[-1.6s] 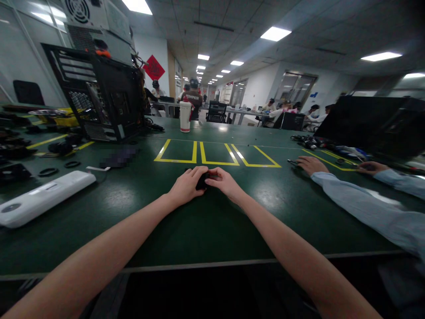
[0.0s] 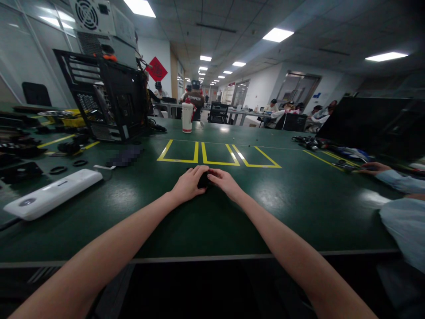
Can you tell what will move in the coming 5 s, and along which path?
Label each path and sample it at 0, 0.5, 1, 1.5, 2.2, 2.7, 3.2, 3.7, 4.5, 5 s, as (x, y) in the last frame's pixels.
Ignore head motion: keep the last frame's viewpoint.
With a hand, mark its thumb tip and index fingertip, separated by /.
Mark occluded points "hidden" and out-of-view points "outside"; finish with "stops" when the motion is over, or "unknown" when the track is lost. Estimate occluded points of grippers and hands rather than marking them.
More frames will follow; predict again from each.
right hand: (208, 176)/(206, 171) (208, 176)/(207, 173) (208, 176)/(209, 173) (208, 176)/(209, 173) (206, 178)/(205, 173) (205, 179)/(205, 173) (205, 179)/(205, 173) (205, 179)/(206, 174) (204, 185)/(206, 174) (205, 181)/(204, 174)

